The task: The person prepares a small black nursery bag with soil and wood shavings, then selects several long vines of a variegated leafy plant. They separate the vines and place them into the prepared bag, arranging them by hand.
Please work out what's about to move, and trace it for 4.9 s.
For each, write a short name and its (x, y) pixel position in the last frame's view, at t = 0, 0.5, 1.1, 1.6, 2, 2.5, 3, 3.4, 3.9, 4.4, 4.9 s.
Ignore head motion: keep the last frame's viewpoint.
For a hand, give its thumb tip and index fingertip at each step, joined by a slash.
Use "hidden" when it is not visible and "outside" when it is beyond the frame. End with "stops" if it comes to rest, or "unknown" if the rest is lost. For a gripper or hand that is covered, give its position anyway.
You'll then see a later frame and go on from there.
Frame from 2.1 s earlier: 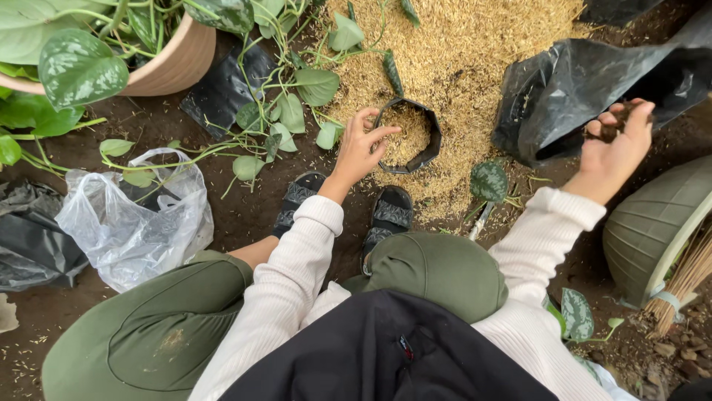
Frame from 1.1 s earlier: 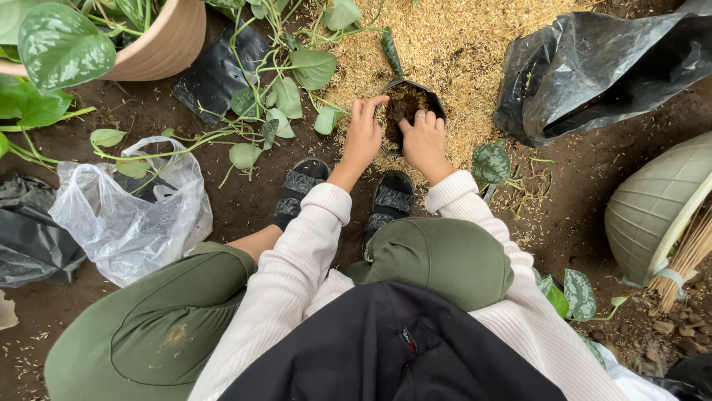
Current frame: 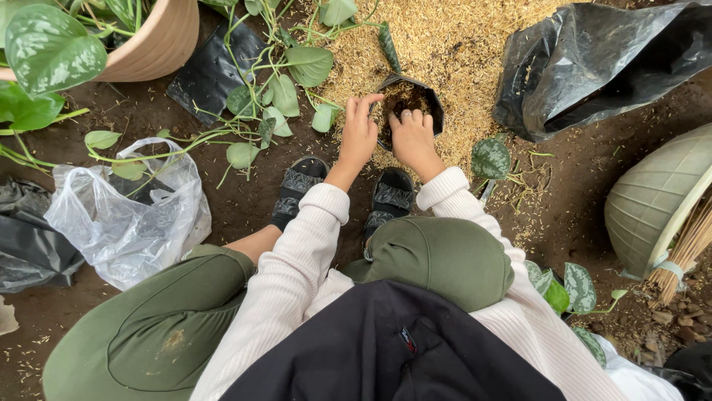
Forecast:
handful of dark soil: hidden hidden hidden hidden hidden hidden (606, 108) (410, 116) stops
left hand: (368, 122)/(380, 95) (371, 123)/(385, 97) (373, 124)/(390, 102) (375, 125)/(392, 105) (379, 124)/(392, 107) (379, 121)/(392, 109) (376, 119)/(388, 107) (378, 117)/(389, 105) (381, 117)/(381, 92) (378, 121)/(383, 94) (381, 101)/(379, 78)
right hand: (400, 132)/(393, 110) (399, 128)/(395, 107) (396, 140)/(396, 117) (399, 140)/(397, 110) (684, 67)/(711, 41) (565, 75)/(566, 62) (605, 97)/(602, 91) (419, 123)/(415, 109) (415, 125)/(408, 109) (411, 134)/(401, 120) (463, 89)/(479, 84)

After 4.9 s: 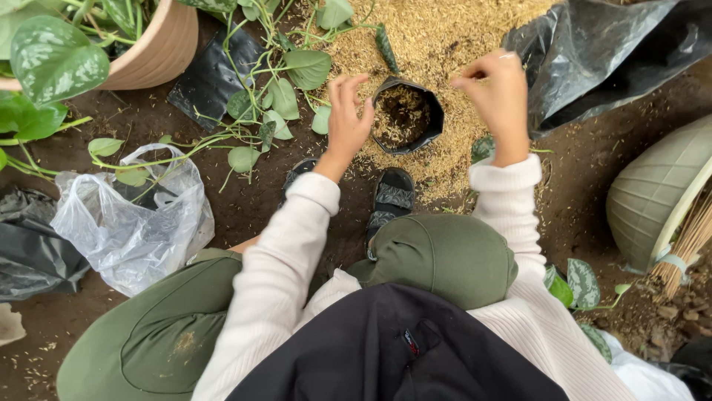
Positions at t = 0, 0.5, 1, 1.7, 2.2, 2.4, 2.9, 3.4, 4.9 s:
light green pothos cutting: (147, 164) (147, 164) (147, 164) (157, 166) (128, 144) (73, 165) (80, 205) (48, 169) (52, 181)
thin trailing vine with small leaves: (210, 146) (210, 146) (210, 146) (210, 146) (210, 146) (192, 150) (172, 104) (207, 135) (227, 144)
left hand: (369, 100)/(365, 77) (175, 169)/(192, 148) (183, 164)/(184, 153) (177, 152)/(184, 155) (140, 173)/(146, 165) (96, 186)/(102, 177) (79, 201)/(92, 185) (22, 203)/(42, 189) (19, 196)/(44, 186)
right hand: (450, 86)/(466, 81) (473, 40)/outside (277, 20)/(291, 3) (233, 99)/(224, 94) (199, 138)/(192, 128) (174, 175)/(148, 157) (150, 128)/(153, 124) (171, 149)/(168, 145) (159, 196)/(147, 159)

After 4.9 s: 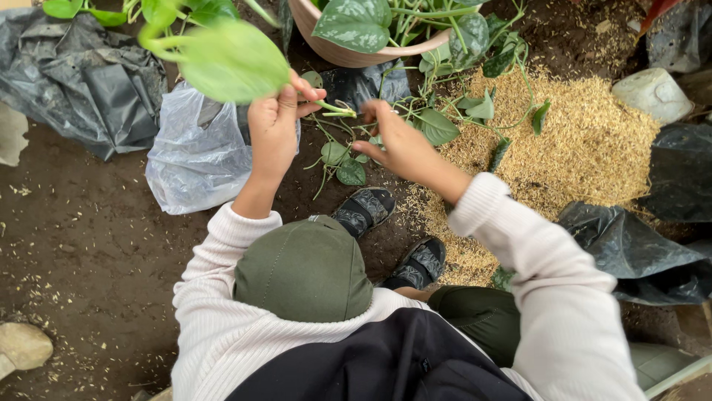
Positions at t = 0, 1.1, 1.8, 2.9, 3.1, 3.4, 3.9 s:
light green pothos cutting: (239, 69) (425, 19) (612, 140) (571, 132) (565, 119) (560, 125) (548, 140)
small knife with white handle: hidden (510, 300) (542, 299) (616, 211) (608, 210) (595, 205) (587, 205)
left hand: (291, 82)/(305, 86) (454, 72)/(452, 80) (592, 171)/(583, 176) (564, 172)/(563, 178) (556, 175)/(556, 183) (551, 180)/(551, 188) (540, 184)/(539, 191)
right hand: (354, 147)/(365, 117) (555, 214)/(558, 200) (501, 305)/(513, 305) (548, 223)/(580, 203) (544, 219)/(576, 201) (538, 217)/(562, 204) (536, 217)/(552, 206)

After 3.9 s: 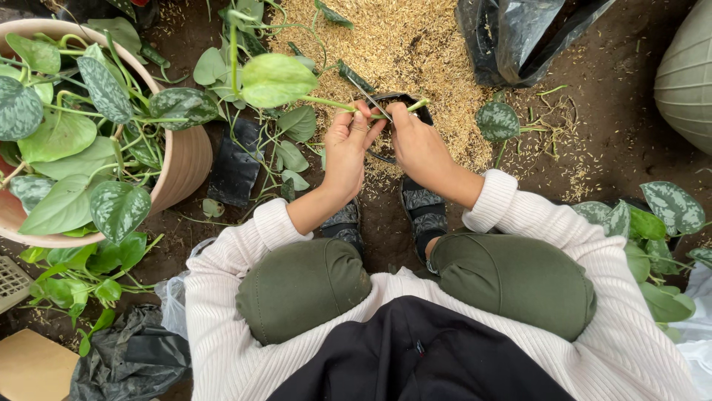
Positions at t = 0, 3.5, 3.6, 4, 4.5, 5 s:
light green pothos cutting: (303, 98) (97, 310) (99, 301) (106, 286) (97, 281) (108, 296)
terracotta-colored pot with leafy plants: (91, 136) hidden (159, 155) (128, 139) stops
left hand: (359, 113)/(368, 116) (164, 270)/(170, 268) (165, 264)/(172, 262) (170, 252)/(177, 250) (160, 249)/(166, 246) (172, 256)/(177, 253)

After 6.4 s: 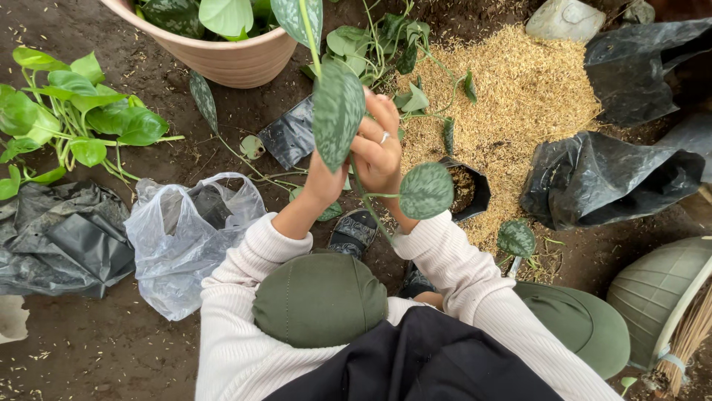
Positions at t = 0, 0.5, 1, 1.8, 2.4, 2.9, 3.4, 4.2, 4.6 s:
light green pothos cutting: (315, 61) (168, 81) (267, 89) (236, 86) (240, 86) (233, 102) (246, 98) (189, 118) (147, 159)
silver-speckled leaf cutting: (358, 178) (293, 145) (358, 127) (300, 89) (254, 128) (259, 130) (279, 111) (212, 121) (170, 158)
left hand: (336, 135)/(342, 113) (243, 116)/(252, 120) (309, 132)/(319, 98) (340, 146)/(349, 114) (304, 135)/(299, 128) (303, 152)/(290, 127) (294, 128)/(285, 109) (238, 137)/(226, 118) (198, 161)/(190, 149)
right hand: (344, 135)/(342, 133) (345, 151)/(329, 144) (352, 146)/(345, 133) (348, 138)/(352, 139) (327, 158)/(325, 150) (332, 151)/(332, 149) (328, 147)/(320, 149) (382, 106)/(381, 119) (336, 119)/(330, 111)

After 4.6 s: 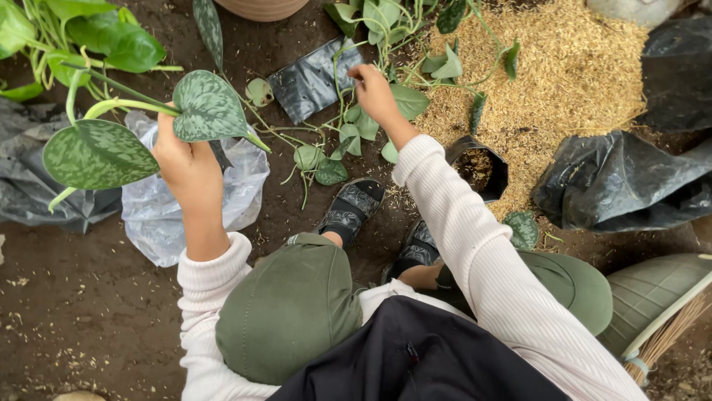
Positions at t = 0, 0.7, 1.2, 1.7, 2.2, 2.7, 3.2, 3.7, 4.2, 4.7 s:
light green pothos cutting: (133, 105) (135, 113) (135, 101) (152, 85) (139, 91) (141, 90) (185, 80) (199, 71) (207, 99) (166, 86)
silver-speckled leaf cutting: (161, 106) (168, 117) (169, 105) (188, 95) (171, 98) (174, 96) (220, 94) (242, 85) (252, 113) (228, 108)
curved vine cutting with grey-green leaves: (356, 100) (336, 77) (362, 60) (345, 124) (373, 59) (644, 114) (520, 39) (367, 81) (342, 96) (291, 101)
left hand: (194, 113)/(185, 99) (201, 126)/(194, 109) (203, 115)/(193, 98) (218, 108)/(209, 88) (203, 110)/(196, 92) (203, 111)/(194, 92) (252, 114)/(243, 94) (277, 104)/(271, 83) (306, 151)/(305, 137) (287, 133)/(264, 110)
right hand: (353, 79)/(347, 70) (320, 95)/(317, 97) (383, 103)/(383, 106) (350, 161)/(370, 159) (397, 96)/(397, 100) (687, 88)/(630, 101) (503, 50)/(484, 42) (341, 101)/(332, 75) (328, 114)/(310, 101) (312, 133)/(295, 122)

